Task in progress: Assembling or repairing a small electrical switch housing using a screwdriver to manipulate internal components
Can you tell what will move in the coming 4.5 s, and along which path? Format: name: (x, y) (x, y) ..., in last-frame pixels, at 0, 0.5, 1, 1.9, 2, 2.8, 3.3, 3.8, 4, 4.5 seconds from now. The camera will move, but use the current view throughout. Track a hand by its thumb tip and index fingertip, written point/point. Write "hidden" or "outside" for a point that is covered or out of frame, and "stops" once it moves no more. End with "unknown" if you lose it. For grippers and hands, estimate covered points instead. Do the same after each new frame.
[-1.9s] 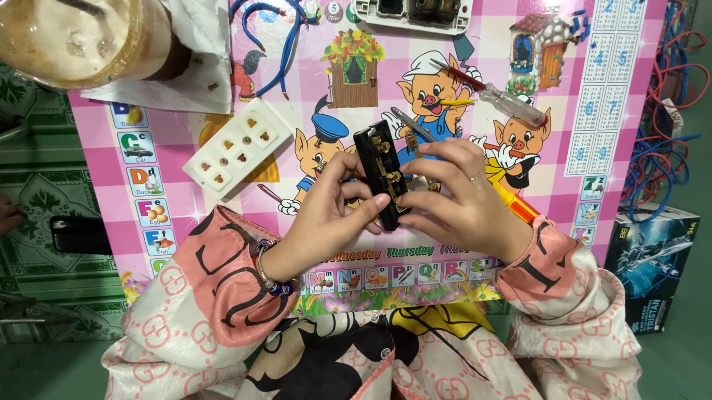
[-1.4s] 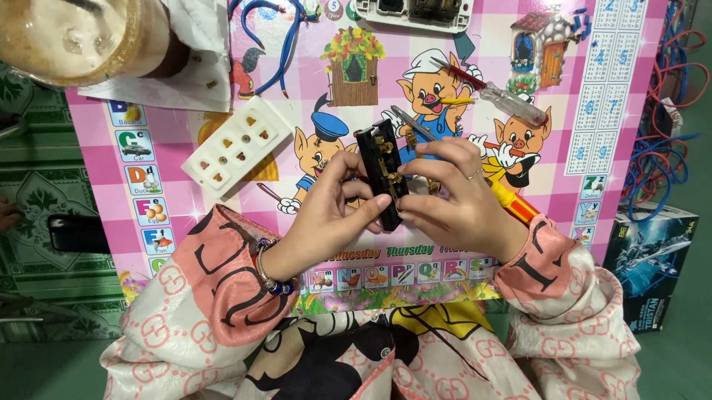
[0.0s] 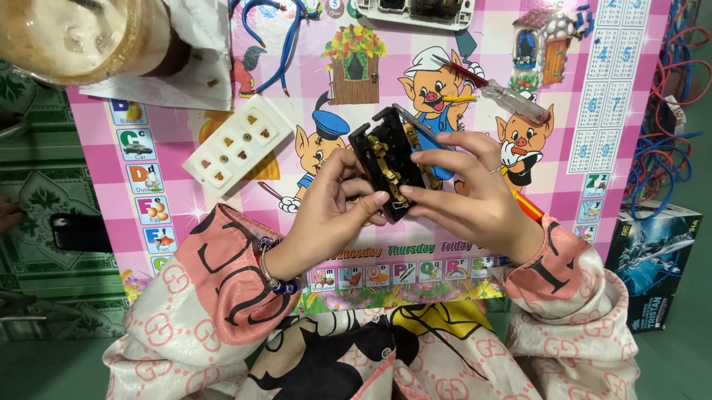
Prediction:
brass contact strip: (388, 173) (389, 174) (381, 174) (381, 169) stops
right hand: (406, 201)/(403, 192) (407, 198)/(405, 199) (415, 194)/(415, 187) (400, 195)/(409, 183) (399, 191)/(410, 181) (399, 202)/(410, 169) (408, 192)/(412, 175) (409, 189)/(406, 177) stops

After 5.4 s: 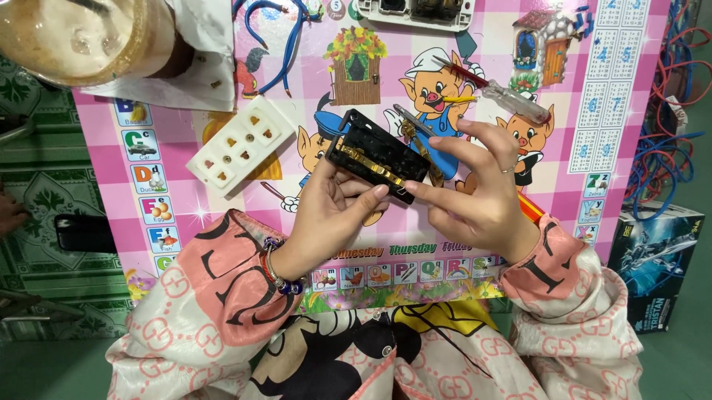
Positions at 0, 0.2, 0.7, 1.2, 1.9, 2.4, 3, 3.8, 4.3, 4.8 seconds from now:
black plastic socket housing: (378, 156) (378, 156) (402, 180) (404, 184) (403, 185) (400, 183) (400, 184) (394, 185) (382, 184) (402, 193)
brass contact strip: (374, 167) (375, 167) (405, 186) (409, 189) (409, 190) (409, 190) (410, 187) (504, 156) (468, 172) (415, 190)
left hand: (382, 190)/(367, 165) (382, 189)/(368, 165) (396, 210)/(388, 183) (392, 209)/(386, 183) (390, 210)/(385, 184) (392, 208)/(385, 180) (394, 210)/(387, 183) (373, 208)/(364, 151) (364, 202)/(350, 149) (387, 211)/(392, 185)
right hand: (429, 183)/(406, 186) (431, 184)/(406, 189) (410, 192)/(403, 183) (409, 197)/(407, 190) (410, 197)/(409, 190) (409, 197)/(409, 188) (405, 194)/(406, 187) (500, 165)/(498, 155) (463, 176)/(465, 168) (416, 197)/(417, 190)

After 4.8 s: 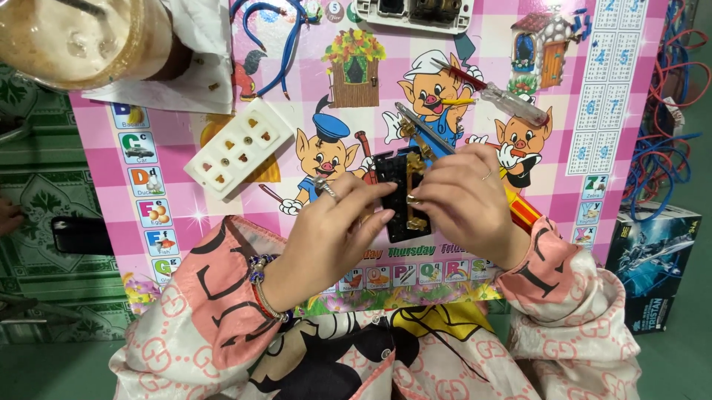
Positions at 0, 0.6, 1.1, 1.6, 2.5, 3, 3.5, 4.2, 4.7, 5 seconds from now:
black plastic socket housing: (400, 194) (402, 195) (400, 210) (401, 210) (400, 210) (402, 211) (400, 207) (403, 200) stops
brass contact strip: (414, 191) (412, 193) (413, 205) (410, 211) (403, 209) (396, 211) (395, 210) (398, 202) stops
left hand: (386, 213)/(390, 187) (389, 220)/(399, 194) (395, 225)/(400, 207) (392, 219)/(398, 214) (380, 206)/(386, 197) (374, 194)/(377, 177) (378, 268)/(414, 193) (391, 229)/(390, 220) (392, 221)/(388, 223) (395, 220)/(383, 226)
right hand: (415, 199)/(416, 191) (412, 194)/(412, 191) (415, 213)/(418, 208) (411, 218)/(416, 214) (406, 213)/(407, 209) (395, 217)/(399, 212) (403, 214)/(408, 208) (401, 205)/(407, 199) (395, 200)/(400, 200) (396, 202)/(401, 198)

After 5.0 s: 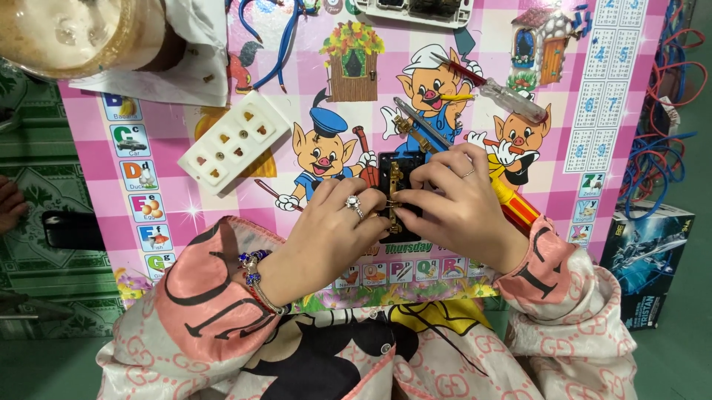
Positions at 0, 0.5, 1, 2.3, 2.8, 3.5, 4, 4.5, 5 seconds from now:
left hand: (393, 217)/(381, 223) (381, 227)/(377, 222) (390, 230)/(391, 218) (385, 232)/(375, 224) (375, 225)/(365, 210) (382, 227)/(372, 225) (383, 225)/(374, 226) (381, 234)/(374, 223) (390, 236)/(377, 214)
right hand: (394, 199)/(399, 195) (394, 208)/(399, 194) (403, 201)/(400, 195) (390, 228)/(397, 194) (393, 225)/(397, 197) (393, 226)/(397, 195) (395, 225)/(396, 196) (397, 233)/(397, 197) (390, 246)/(386, 229)

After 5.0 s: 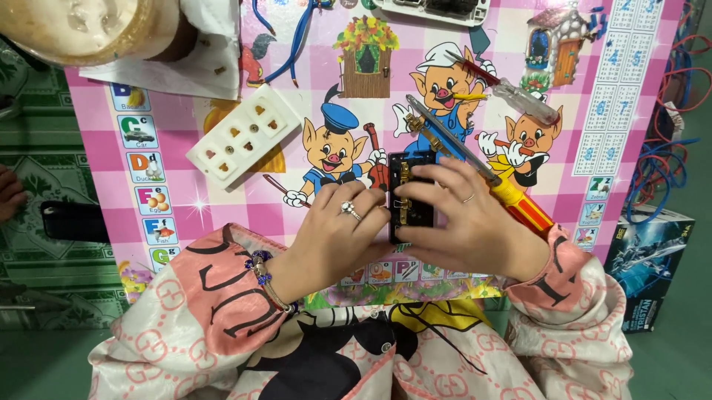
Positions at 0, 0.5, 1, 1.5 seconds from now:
left hand: (398, 233)/(387, 210) (394, 236)/(406, 173) (391, 228)/(407, 163) (391, 230)/(407, 162)
right hand: (398, 243)/(396, 225) (399, 231)/(395, 222) (400, 228)/(393, 210) (402, 215)/(401, 211)

